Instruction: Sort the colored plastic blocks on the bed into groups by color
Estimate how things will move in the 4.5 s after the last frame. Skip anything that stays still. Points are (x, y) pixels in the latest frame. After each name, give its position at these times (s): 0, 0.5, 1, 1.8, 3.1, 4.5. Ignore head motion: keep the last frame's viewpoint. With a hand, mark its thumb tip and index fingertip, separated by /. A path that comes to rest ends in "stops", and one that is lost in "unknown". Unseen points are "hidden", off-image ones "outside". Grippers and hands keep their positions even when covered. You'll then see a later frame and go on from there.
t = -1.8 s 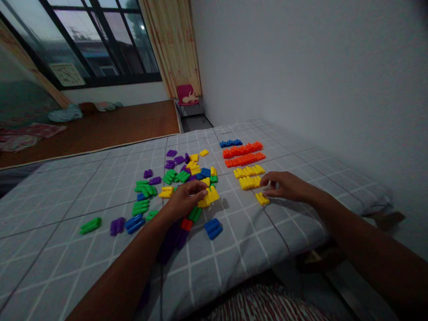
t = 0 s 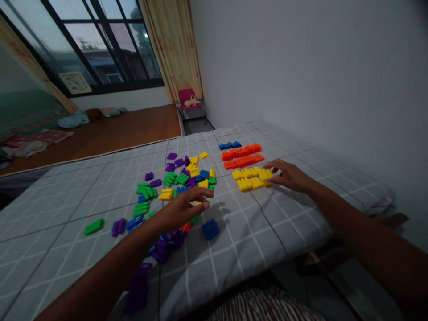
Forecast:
yellow block: (199, 202) (199, 202) (199, 202) (267, 177) (266, 180) (266, 182)
yellow block: (203, 184) (203, 184) (203, 184) (203, 184) (203, 184) (209, 193)
left hand: (211, 207)/(214, 200) (182, 206)/(187, 201) (182, 213)/(186, 208) (175, 206)/(179, 204) (175, 206)/(180, 203) (208, 200)/(210, 194)
right hand: (268, 179)/(262, 169) (262, 183)/(257, 174) (208, 192)/(203, 192) (275, 177)/(261, 166) (270, 184)/(266, 177) (212, 192)/(212, 193)

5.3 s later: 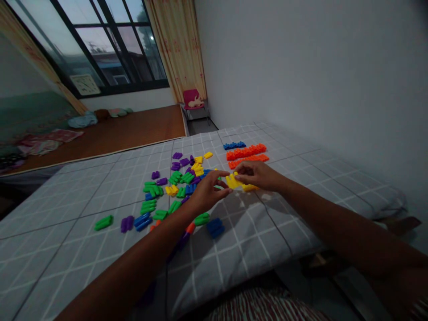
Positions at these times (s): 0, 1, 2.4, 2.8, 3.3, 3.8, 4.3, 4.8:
yellow block: (232, 181) (278, 180) (277, 180) (277, 180) (277, 180) hidden hidden hidden
yellow block: hidden (197, 166) (187, 183) (227, 169) (261, 164) hidden hidden hidden
left hand: (231, 193)/(230, 176) (197, 179)/(196, 175) (186, 190)/(188, 178) (190, 193)/(193, 181) (175, 183)/(177, 180) (179, 186)/(182, 185) (172, 186)/(175, 184) (172, 192)/(178, 189)
right hand: (237, 180)/(235, 175) (285, 182)/(278, 174) (194, 188)/(189, 183) (232, 175)/(224, 164) (262, 169)/(259, 162) (244, 177)/(241, 170) (221, 161)/(218, 162) (205, 165)/(195, 161)

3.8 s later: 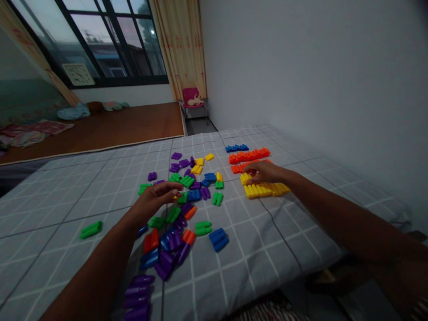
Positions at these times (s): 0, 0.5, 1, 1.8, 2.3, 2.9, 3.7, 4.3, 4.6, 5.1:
yellow block: (199, 161) (199, 161) (199, 163) (285, 172) (284, 186) (282, 188) hidden hidden hidden hidden
yellow block: (219, 177) (219, 177) (219, 177) (219, 177) (219, 177) (219, 177) (242, 170) (214, 164) (274, 158) (289, 181)
green block: (219, 185) (219, 185) (219, 185) (219, 185) (219, 185) (219, 185) (244, 178) (191, 198) hidden hidden
left hand: (180, 192)/(182, 189) (172, 191)/(175, 187) (171, 196)/(177, 193) (172, 194)/(176, 191) (174, 193)/(176, 192) (174, 195)/(178, 194) (173, 196)/(178, 194) (194, 202)/(196, 195) (171, 198)/(171, 186) (169, 193)/(168, 187)
right hand: (248, 183)/(244, 175) (224, 165)/(221, 165) (206, 168)/(196, 163) (287, 178)/(280, 168) (285, 194)/(275, 180) (275, 186)/(268, 173) (245, 178)/(234, 169) (215, 174)/(209, 161) (273, 164)/(269, 156) (292, 185)/(283, 177)

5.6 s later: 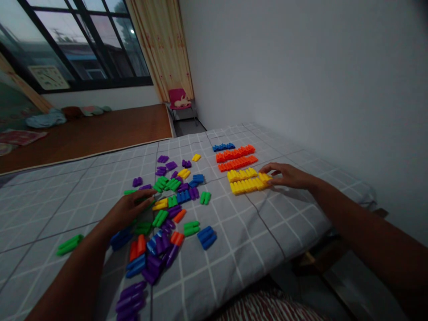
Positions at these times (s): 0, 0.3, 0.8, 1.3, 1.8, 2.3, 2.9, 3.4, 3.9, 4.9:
yellow block: (184, 174) (184, 174) (184, 174) (183, 175) (222, 170) (266, 164) (251, 167) (248, 172) hidden hidden
yellow block: (196, 158) (196, 158) (196, 158) (196, 158) (196, 158) (196, 158) (196, 158) (196, 158) (196, 158) (274, 164)
left hand: (157, 199)/(158, 194) (157, 201)/(159, 194) (146, 197)/(150, 191) (151, 204)/(159, 201) (155, 204)/(160, 202) (155, 205)/(159, 202) (156, 204)/(158, 202) (155, 205)/(159, 203) (151, 204)/(157, 202) (155, 204)/(158, 203)
right hand: (269, 182)/(261, 173) (264, 187)/(255, 176) (244, 175)/(238, 171) (184, 180)/(183, 174) (242, 179)/(234, 171) (269, 168)/(260, 162) (254, 171)/(248, 165) (246, 178)/(239, 171) (202, 159)/(195, 157) (273, 164)/(269, 160)

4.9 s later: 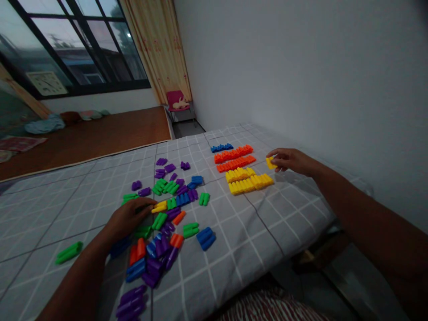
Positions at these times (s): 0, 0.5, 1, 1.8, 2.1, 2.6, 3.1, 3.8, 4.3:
yellow block: (271, 163) (269, 167) (257, 178) (267, 165) (274, 180) (269, 188) (276, 176) (274, 177) (272, 178)
left hand: (155, 207)/(157, 205) (154, 208)/(157, 205) (154, 208)/(157, 206) (155, 209)/(158, 206) (154, 209)/(157, 206) (155, 209)/(157, 205) (154, 209)/(157, 205) (144, 204)/(150, 200) (155, 207)/(161, 205)
right hand: (270, 164)/(266, 160) (270, 174)/(264, 165) (260, 184)/(253, 176) (267, 173)/(259, 162) (275, 189)/(266, 177) (274, 193)/(265, 180) (279, 181)/(269, 172) (240, 179)/(237, 177) (255, 169)/(253, 166)

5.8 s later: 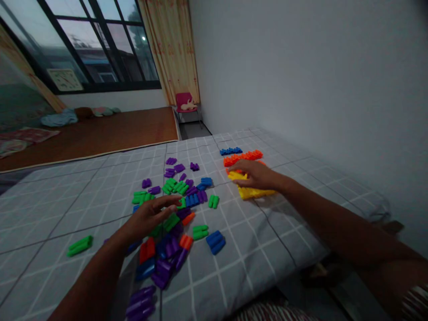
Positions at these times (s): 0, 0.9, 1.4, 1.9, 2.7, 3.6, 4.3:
green block: hidden (183, 190) (183, 190) (196, 180) (206, 199) (209, 216) hidden
left hand: (178, 208)/(183, 200) (156, 199)/(160, 193) (151, 206)/(159, 201) (156, 206)/(163, 202) (203, 191)/(201, 187) (124, 207)/(133, 202) (151, 212)/(158, 210)
right hand: (235, 184)/(228, 173) (249, 171)/(248, 171) (195, 185)/(190, 179) (192, 190)/(191, 187) (206, 207)/(200, 193) (214, 223)/(203, 213) (200, 217)/(194, 216)

